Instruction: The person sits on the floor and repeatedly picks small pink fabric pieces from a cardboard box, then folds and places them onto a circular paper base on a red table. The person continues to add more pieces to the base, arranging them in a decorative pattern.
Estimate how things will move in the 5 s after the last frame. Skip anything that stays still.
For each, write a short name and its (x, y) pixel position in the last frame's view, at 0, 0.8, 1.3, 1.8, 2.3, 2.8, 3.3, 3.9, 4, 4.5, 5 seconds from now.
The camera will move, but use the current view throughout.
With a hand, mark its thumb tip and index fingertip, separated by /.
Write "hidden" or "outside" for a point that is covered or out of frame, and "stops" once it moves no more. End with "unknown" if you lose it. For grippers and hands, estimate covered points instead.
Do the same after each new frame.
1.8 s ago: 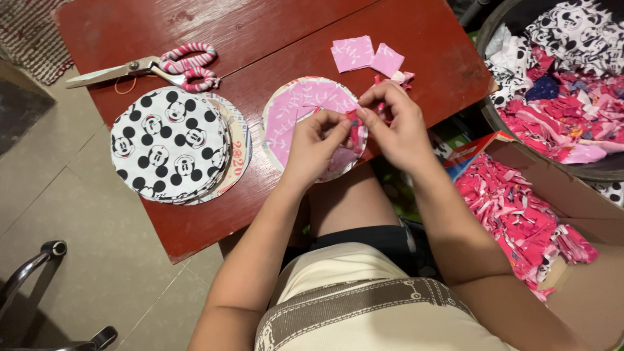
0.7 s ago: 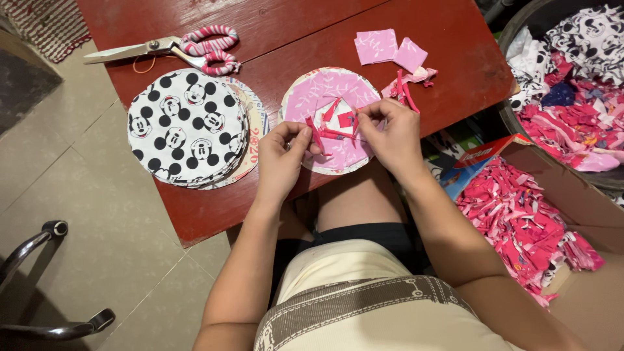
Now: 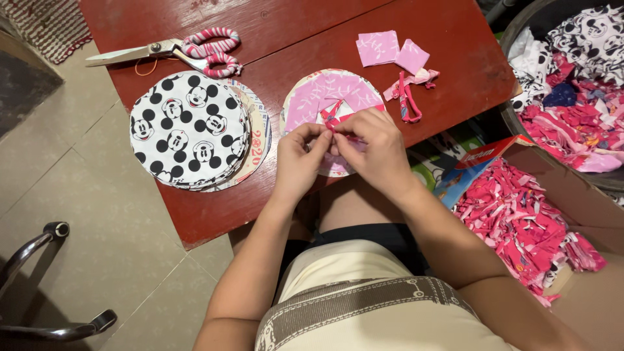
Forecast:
hot pink fabric scrap: (331, 135) (326, 134) (318, 136) (327, 120) (331, 116) (343, 125) (336, 123) (328, 121) (328, 121) hidden hidden
red-pink fabric strip: (413, 105) (413, 105) (413, 105) (413, 105) (413, 105) (413, 105) (418, 101) (436, 101) (422, 103) (369, 131) (353, 132)
left hand: (329, 133)/(333, 133) (322, 133)/(327, 135) (312, 135)/(317, 137) (325, 126)/(325, 126) (324, 121)/(319, 123) (336, 125)/(331, 114) (372, 135)/(372, 123) (395, 128)/(397, 118) (391, 122)/(394, 111) (356, 128)/(354, 128) (346, 133)/(345, 130)
right hand: (339, 137)/(342, 131) (363, 120)/(361, 119) (368, 105)/(372, 107) (349, 117)/(342, 100) (345, 125)/(345, 103) (408, 102)/(411, 100) (418, 101)/(422, 102) (426, 104)/(425, 102) (416, 113)/(413, 110) (368, 129)/(371, 124) (354, 133)/(358, 130)

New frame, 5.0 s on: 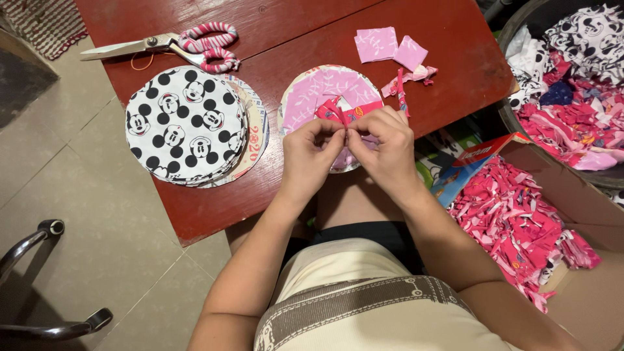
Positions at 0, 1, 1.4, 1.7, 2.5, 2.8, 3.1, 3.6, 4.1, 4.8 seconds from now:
red-pink fabric strip: (346, 131) (329, 135) (311, 127) (316, 126) (340, 120) (354, 122) hidden hidden hidden hidden
pink and yellow patterned fabric scrap: (422, 73) (422, 73) (422, 73) (422, 73) (422, 73) (422, 73) (426, 76) (391, 126) (350, 131) (293, 120)
left hand: (342, 133)/(341, 130) (324, 131)/(327, 131) (312, 132)/(315, 132) (317, 130)/(319, 131) (327, 114)/(324, 109) (342, 120)/(340, 112) (369, 130)/(368, 123) (372, 119)/(381, 122) (346, 132)/(349, 132) (284, 124)/(290, 127)
right hand: (350, 133)/(354, 129) (359, 125)/(357, 127) (365, 105)/(366, 107) (366, 107)/(364, 105) (352, 112)/(358, 113) (378, 102)/(380, 99) (426, 85)/(427, 73) (398, 114)/(393, 111) (355, 133)/(358, 128) (364, 92)/(362, 94)

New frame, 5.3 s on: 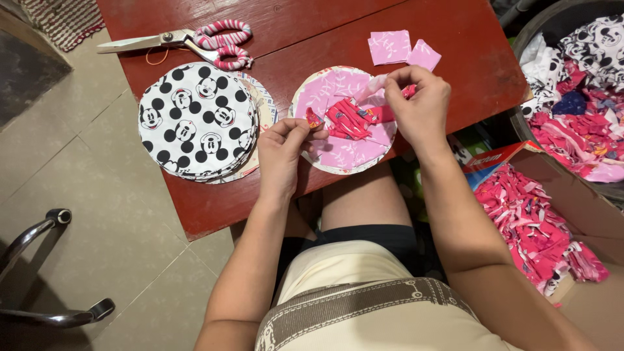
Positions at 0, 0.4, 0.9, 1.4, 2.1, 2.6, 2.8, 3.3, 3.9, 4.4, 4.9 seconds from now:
pink and yellow patterned fabric scrap: (314, 119) (313, 120) (336, 130) (346, 141) (323, 133) (314, 129) (304, 126) (319, 128) (335, 133) stops
left hand: (305, 124)/(309, 127) (305, 123)/(309, 127) (332, 136)/(333, 134) (341, 141)/(342, 139) (317, 135)/(320, 137) (307, 131)/(310, 135) (298, 128)/(303, 132) (312, 131)/(317, 134) (327, 137)/(329, 136) (330, 129)/(331, 128) (329, 132)/(329, 133)
right hand: (388, 79)/(390, 80) (341, 115)/(345, 114) (343, 136)/(346, 131) (351, 138)/(352, 134) (392, 103)/(388, 104) (406, 95)/(402, 97) (419, 90)/(415, 93) (406, 99)/(404, 99) (384, 121)/(373, 114) (381, 116)/(372, 109) (365, 109)/(374, 110)

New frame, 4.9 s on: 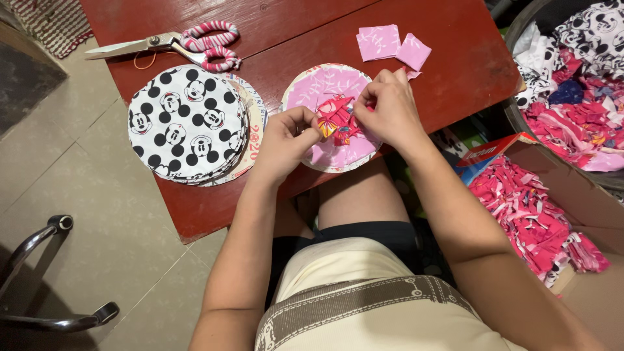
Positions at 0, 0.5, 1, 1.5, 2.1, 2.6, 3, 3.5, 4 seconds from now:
pink and yellow patterned fabric scrap: (327, 127) (325, 126) (329, 128) (339, 118) (338, 122) (333, 122) (332, 123) stops
left hand: (320, 130)/(319, 132) (317, 131)/(318, 132) (322, 132)/(322, 132) (329, 128)/(324, 128) (325, 128)/(321, 121) (320, 133)/(313, 131) (349, 155)/(338, 117) (346, 161)/(336, 120) (372, 152)/(369, 119)
right hand: (356, 106)/(365, 107) (350, 120)/(345, 115) (362, 113)/(352, 109) (348, 115)/(335, 92) (343, 113)/(334, 88) (345, 110)/(347, 86) (360, 138)/(351, 117) (354, 148)/(361, 114) (408, 86)/(413, 81)

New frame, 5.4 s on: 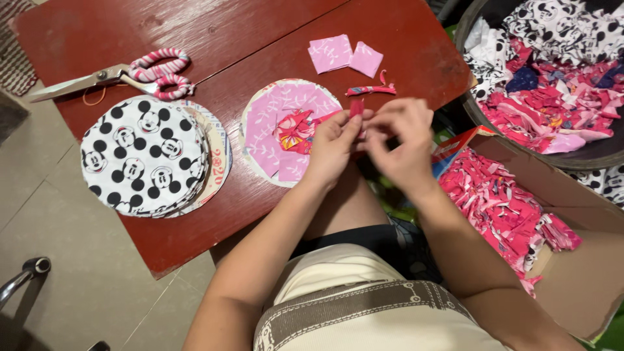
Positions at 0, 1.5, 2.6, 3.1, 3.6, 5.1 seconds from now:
light pink fabric scrap: (356, 110) (295, 125) (290, 124) (298, 124) stops
pink strip with blue print: (371, 90) (371, 90) (367, 86) (388, 95) (345, 107) (362, 102)
left hand: (356, 118)/(369, 115) (296, 127)/(282, 109) (338, 148)/(338, 136) (368, 131)/(358, 114) (310, 122)/(305, 122) (306, 138)/(312, 121)
right hand: (370, 130)/(375, 122) (313, 120)/(320, 116) (378, 84)/(378, 80) (392, 79)/(389, 78) (354, 90)/(352, 90) (390, 90)/(394, 90)

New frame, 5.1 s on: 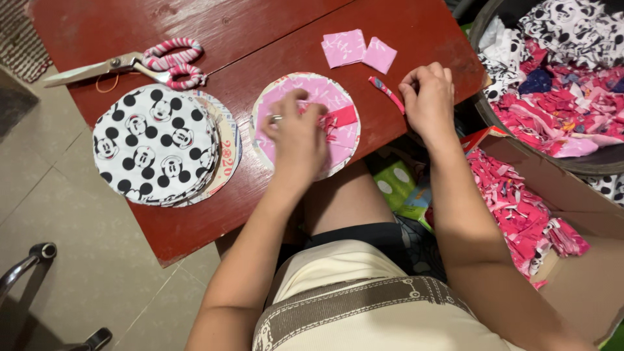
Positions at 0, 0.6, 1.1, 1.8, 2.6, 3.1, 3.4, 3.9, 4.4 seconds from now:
pink strip with blue print: (387, 94) (387, 94) (387, 94) (387, 90) (357, 127) (361, 136) (364, 129) (384, 111) (348, 112)
left hand: (318, 130)/(324, 113) (317, 139)/(305, 112) (335, 153)/(307, 116) (346, 160)/(331, 128) (351, 126)/(350, 124) (351, 130)/(352, 131) (357, 124)/(358, 128) (376, 113)/(372, 109) (338, 121)/(338, 121)
right hand: (403, 85)/(407, 85) (368, 99)/(366, 96) (332, 140)/(325, 122) (388, 100)/(398, 85) (360, 125)/(359, 123) (365, 123)/(361, 124) (368, 121)/(365, 122) (382, 109)/(381, 108) (365, 107)/(363, 107)

